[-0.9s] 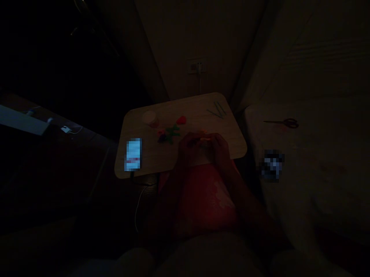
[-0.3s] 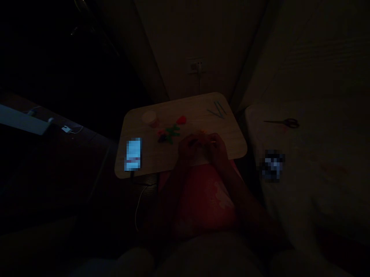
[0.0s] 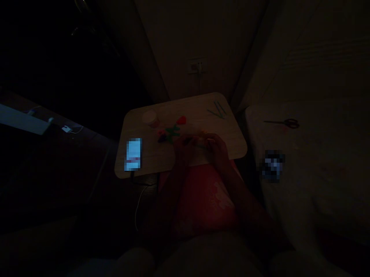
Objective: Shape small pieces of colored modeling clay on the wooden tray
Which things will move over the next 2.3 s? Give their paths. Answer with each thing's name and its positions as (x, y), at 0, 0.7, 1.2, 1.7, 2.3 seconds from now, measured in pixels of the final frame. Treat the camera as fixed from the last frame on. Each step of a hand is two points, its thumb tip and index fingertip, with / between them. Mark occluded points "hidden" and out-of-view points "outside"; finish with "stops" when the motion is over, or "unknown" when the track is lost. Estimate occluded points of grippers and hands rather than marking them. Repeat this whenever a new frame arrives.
left hand: (197, 137)/(196, 139) (203, 139)/(202, 141) (203, 139)/(200, 138) (202, 139)/(196, 138) (207, 140)/(208, 142)
right hand: (209, 138)/(207, 138) (203, 141)/(207, 140) stops

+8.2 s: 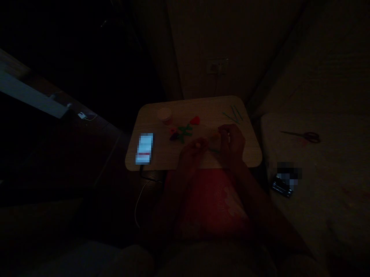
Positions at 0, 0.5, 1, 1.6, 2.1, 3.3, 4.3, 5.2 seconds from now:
small orange clay piece: (198, 145) (200, 146) (204, 147) (209, 148) hidden hidden (209, 150) (209, 148)
thin green stick: (213, 150) (206, 147) (214, 144) (210, 149) (207, 151) (212, 149) stops
left hand: (200, 144)/(201, 141) (201, 146)/(200, 145) (207, 150)/(209, 149) (208, 150)/(210, 150) (206, 149)/(208, 150) (208, 152)/(211, 151) stops
right hand: (222, 132)/(217, 130) (214, 147)/(213, 148) (225, 152)/(222, 150) (212, 157)/(210, 155) (211, 156)/(208, 155) (214, 158)/(214, 156) (215, 153)/(214, 154) (217, 151)/(215, 153)

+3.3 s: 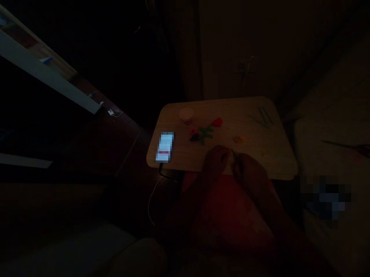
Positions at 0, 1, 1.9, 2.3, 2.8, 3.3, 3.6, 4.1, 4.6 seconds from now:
left hand: (228, 155)/(233, 154) (226, 152)/(233, 153) (229, 155)/(231, 153) (229, 153)/(229, 150) (228, 153)/(229, 152) (228, 154)/(229, 148) stops
right hand: (236, 163)/(235, 160) (238, 157)/(235, 158) (240, 156)/(237, 157) (237, 159)/(235, 161) (231, 160)/(229, 161) (244, 153)/(241, 154) (235, 151)/(234, 154) stops

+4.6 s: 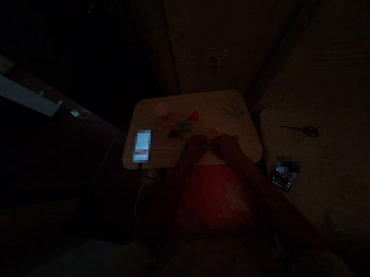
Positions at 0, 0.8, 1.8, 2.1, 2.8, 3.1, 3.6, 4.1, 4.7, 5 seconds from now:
thin green stick: (208, 143) (208, 142) (212, 142) (208, 148) (211, 148) (216, 143) (210, 147) (211, 145) (212, 145) (211, 148)
left hand: (207, 148)/(208, 140) (206, 148)/(208, 140) (207, 146)/(206, 142) (206, 147)/(206, 143) (206, 148)/(208, 148) (209, 149)/(208, 147) (208, 147)/(209, 147) (207, 146)/(207, 147) (209, 149)/(208, 150) (208, 150)/(210, 150)
right hand: (211, 143)/(213, 146) (211, 141)/(214, 144) (218, 149)/(216, 150) (210, 151)/(211, 151) (212, 153)/(212, 152) (218, 151)/(218, 149) (210, 151)/(210, 151) (212, 150)/(211, 150) (214, 153)/(213, 152) (215, 153)/(213, 155)

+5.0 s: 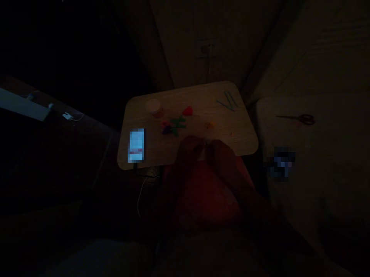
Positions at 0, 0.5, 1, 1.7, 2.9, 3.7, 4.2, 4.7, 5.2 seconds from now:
left hand: (204, 146)/(206, 145) (203, 145)/(205, 146) (203, 144)/(203, 142) (204, 143)/(204, 142) (201, 143)/(203, 136) (202, 145)/(202, 138) (202, 144)/(204, 140) (201, 146)/(204, 145) (200, 146)/(204, 145)
right hand: (211, 148)/(210, 150) (208, 151)/(207, 152) (211, 148)/(211, 148) (209, 148)/(208, 150) (215, 137)/(213, 140) (206, 138)/(208, 140) (218, 136)/(218, 137) (207, 152)/(204, 154) (208, 153)/(207, 155)

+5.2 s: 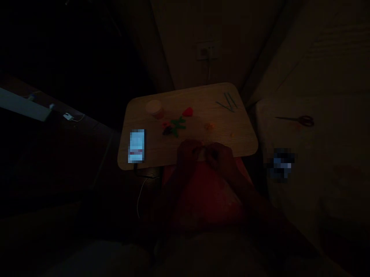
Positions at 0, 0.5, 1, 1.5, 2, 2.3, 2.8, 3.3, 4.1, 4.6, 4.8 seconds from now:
left hand: (201, 147)/(204, 146) (200, 147)/(203, 147) (200, 147)/(203, 146) (201, 144)/(200, 144) (202, 145)/(201, 144) (202, 146)/(202, 145) (199, 147)/(200, 146) (198, 150)/(196, 147) (198, 152)/(199, 141) stops

